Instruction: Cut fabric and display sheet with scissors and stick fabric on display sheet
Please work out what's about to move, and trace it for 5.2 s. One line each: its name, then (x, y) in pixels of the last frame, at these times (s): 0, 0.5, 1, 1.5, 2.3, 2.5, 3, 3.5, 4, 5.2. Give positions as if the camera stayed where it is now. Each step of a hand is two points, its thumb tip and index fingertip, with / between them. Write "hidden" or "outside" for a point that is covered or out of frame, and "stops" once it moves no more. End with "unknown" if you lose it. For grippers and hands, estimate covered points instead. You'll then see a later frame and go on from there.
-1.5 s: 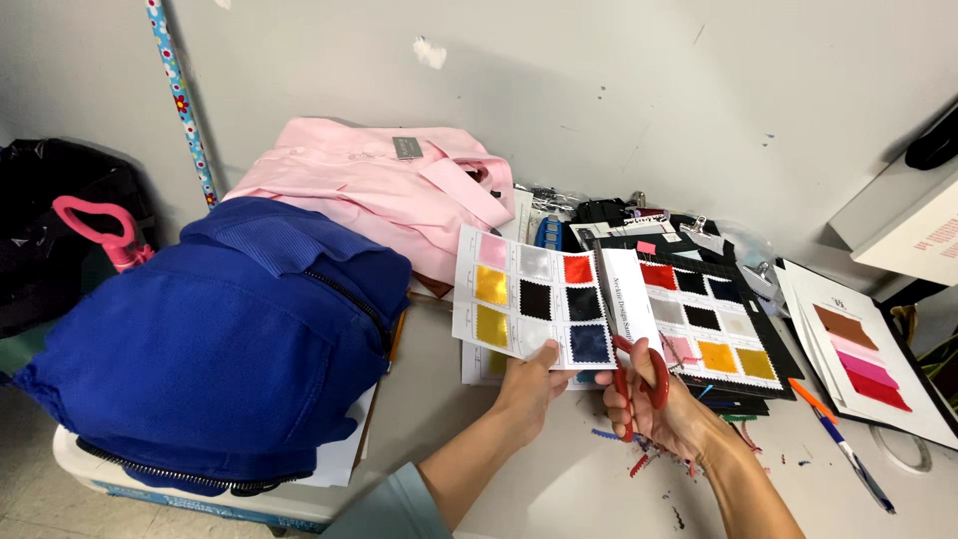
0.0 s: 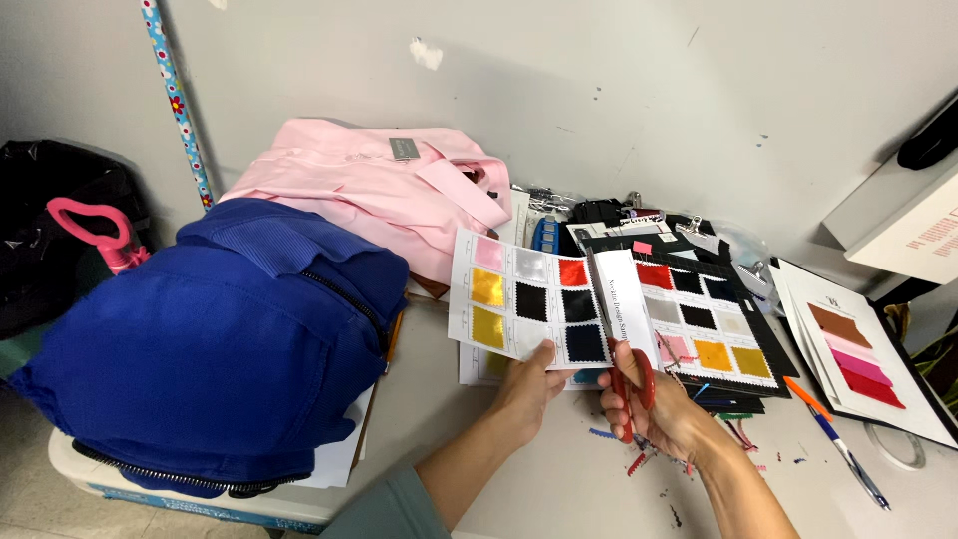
red-handled pinking shears: (617, 344) (616, 344) (614, 344) (614, 344) (633, 333) (662, 332) (693, 298) (758, 278) (787, 272) (716, 293)
white display sheet with nine fabric swatches: (530, 301) (531, 301) (530, 301) (530, 301) (524, 289) (528, 284) (559, 256) (600, 265) (601, 291) (572, 265)
white paper strip with printed title: (624, 304) (624, 304) (623, 303) (623, 303) (648, 318) stops
left hand: (549, 343)/(557, 336) (549, 342)/(558, 337) (548, 342)/(554, 335) (548, 342)/(554, 333) (544, 335)/(546, 343) (548, 334)/(541, 342) (574, 307)/(585, 321) (522, 254)/(530, 242) (523, 314)/(523, 290) (509, 271)/(516, 263)
right hand: (620, 341)/(602, 386) (615, 340)/(601, 383) (611, 340)/(602, 380) (610, 340)/(602, 380) (680, 337)/(611, 383) (695, 362)/(650, 390) (616, 334)/(643, 324) (676, 319)/(702, 307) (691, 291)/(716, 282) (636, 319)/(657, 308)

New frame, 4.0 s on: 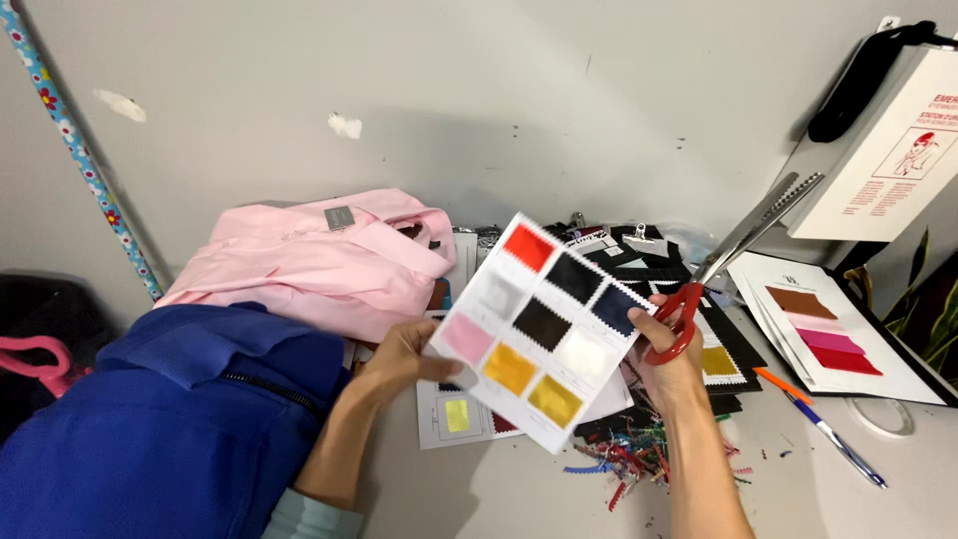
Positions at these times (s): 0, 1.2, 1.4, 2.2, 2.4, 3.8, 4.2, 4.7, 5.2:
red-handled pinking shears: (705, 277) (652, 306) (651, 309) (645, 304) (651, 306) (629, 288) (614, 367) (576, 385) (569, 373)
white display sheet with nine fabric swatches: (539, 328) (510, 305) (508, 307) (499, 304) (500, 306) (467, 256) (453, 236) stops
left hand: (468, 366)/(465, 341) (449, 324)/(457, 313) (449, 325)/(458, 314) (462, 334)/(469, 323) (468, 346)/(473, 329) (475, 316)/(487, 315) (490, 302)/(481, 297) (488, 302)/(485, 308) (486, 303)/(488, 313)
right hand: (622, 312)/(646, 298) (582, 347)/(602, 332) (584, 348)/(602, 334) (576, 345)/(597, 330) (579, 344)/(599, 330) (623, 338)/(592, 324) (622, 440)/(583, 415) (598, 461)/(569, 419) (595, 452)/(551, 414)

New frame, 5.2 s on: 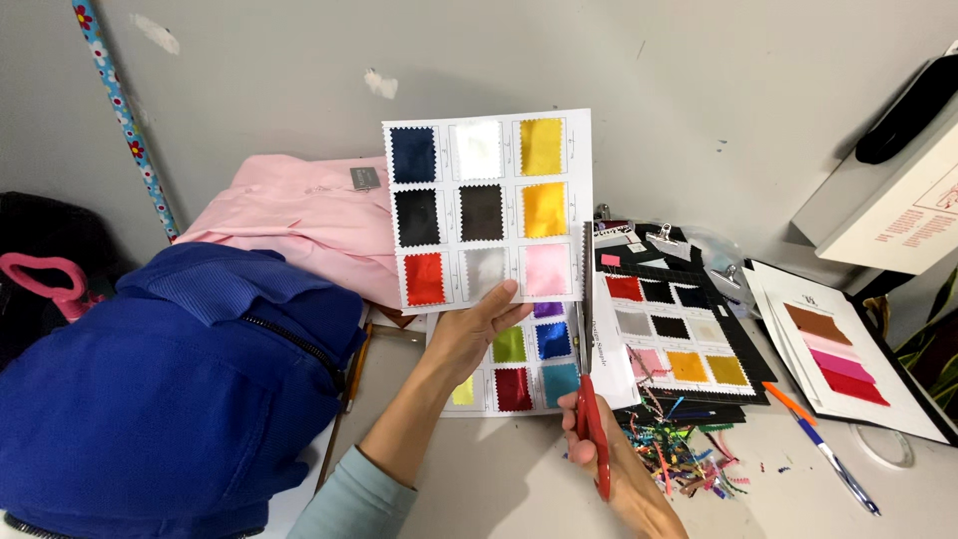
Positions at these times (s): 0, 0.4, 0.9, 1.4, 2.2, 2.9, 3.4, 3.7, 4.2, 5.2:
red-handled pinking shears: (585, 365) (584, 366) (585, 367) (584, 366) (581, 367) (580, 367) (580, 365) (585, 361) (588, 350) (589, 326)
left hand: (516, 284)/(511, 295) (514, 282)/(511, 296) (513, 285)/(502, 268) (512, 284)/(504, 280) (512, 286)/(502, 282) (512, 287)/(501, 274) (512, 286)/(505, 285) (512, 287)/(511, 283) stops
right hand: (606, 447)/(559, 404) (597, 446)/(560, 419) (591, 443)/(564, 421) (588, 438)/(564, 423) (568, 424)/(562, 424) (560, 430)/(558, 429) (578, 430)/(549, 405) (595, 432)/(553, 396) (610, 423)/(558, 386) (608, 383)/(556, 363)

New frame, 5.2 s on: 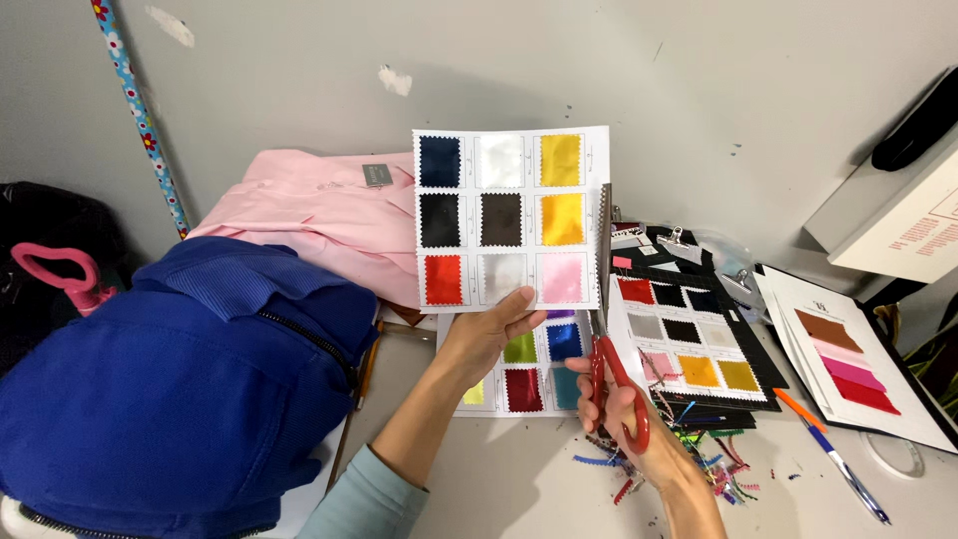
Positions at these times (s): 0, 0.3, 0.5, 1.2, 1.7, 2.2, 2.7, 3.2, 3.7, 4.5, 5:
red-handled pinking shears: (603, 326) (603, 322) (602, 322) (600, 323) (599, 324) (598, 324) (598, 325) (597, 325) (595, 325) (611, 314) (616, 305)
left hand: (532, 291)/(527, 280) (531, 289)/(531, 295) (530, 291)/(520, 267) (531, 290)/(531, 291) (532, 291)/(532, 286) (533, 291)/(529, 286) (533, 291)/(532, 292) (533, 293)/(533, 292) (533, 293)/(531, 286) (541, 298)/(542, 302) (544, 300)/(545, 298)
right hand: (623, 384)/(568, 363) (627, 380)/(568, 359) (626, 382)/(568, 362) (600, 379)/(575, 377) (590, 377)/(574, 379) (582, 376)/(576, 382) (579, 379)/(576, 384) (574, 383)/(575, 384) (589, 378)/(565, 371) (628, 375)/(571, 348) (636, 366)/(578, 341)

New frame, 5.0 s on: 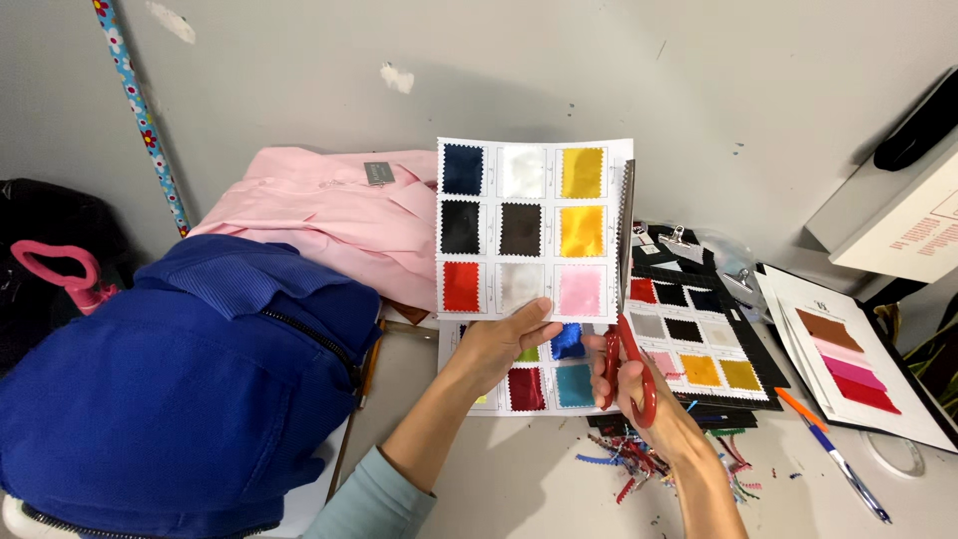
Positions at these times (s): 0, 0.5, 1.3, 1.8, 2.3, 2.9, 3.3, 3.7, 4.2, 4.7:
left hand: (549, 300)/(549, 298) (549, 300)/(550, 303) (546, 299)/(546, 307) (549, 304)/(548, 294) (551, 306)/(545, 287) (550, 306)/(548, 289) (550, 306)/(552, 301) (549, 308)/(543, 280) (552, 308)/(552, 301) (551, 310)/(544, 289)
right hand: (641, 367)/(582, 342) (644, 359)/(585, 346) (653, 356)/(579, 347) (652, 349)/(586, 346) (644, 349)/(589, 343) (639, 347)/(592, 351) (642, 349)/(590, 351) (638, 349)/(590, 352) (625, 347)/(591, 359) (614, 344)/(590, 357)

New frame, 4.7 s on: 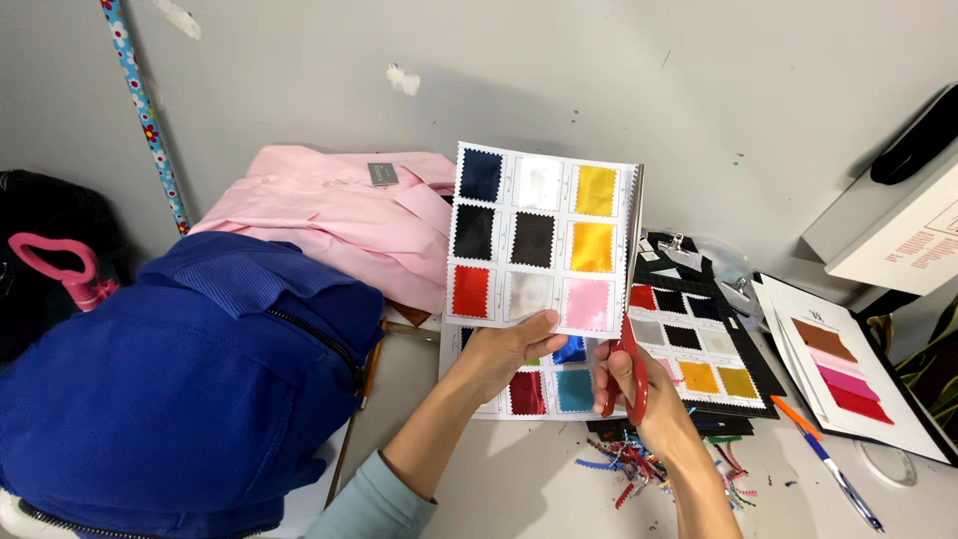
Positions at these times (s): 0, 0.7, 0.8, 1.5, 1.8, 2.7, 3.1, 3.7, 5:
left hand: (556, 315)/(548, 293) (558, 314)/(552, 294) (557, 315)/(549, 294) (558, 316)/(556, 315) (561, 316)/(560, 313) (564, 322)/(565, 316) (564, 322)/(559, 304) stops
right hand: (617, 350)/(592, 362) (610, 350)/(595, 366) (609, 351)/(596, 367) (613, 353)/(590, 361) (628, 357)/(603, 384) (639, 344)/(618, 384) (643, 345)/(623, 385) (632, 342)/(619, 382) (612, 343)/(614, 377)

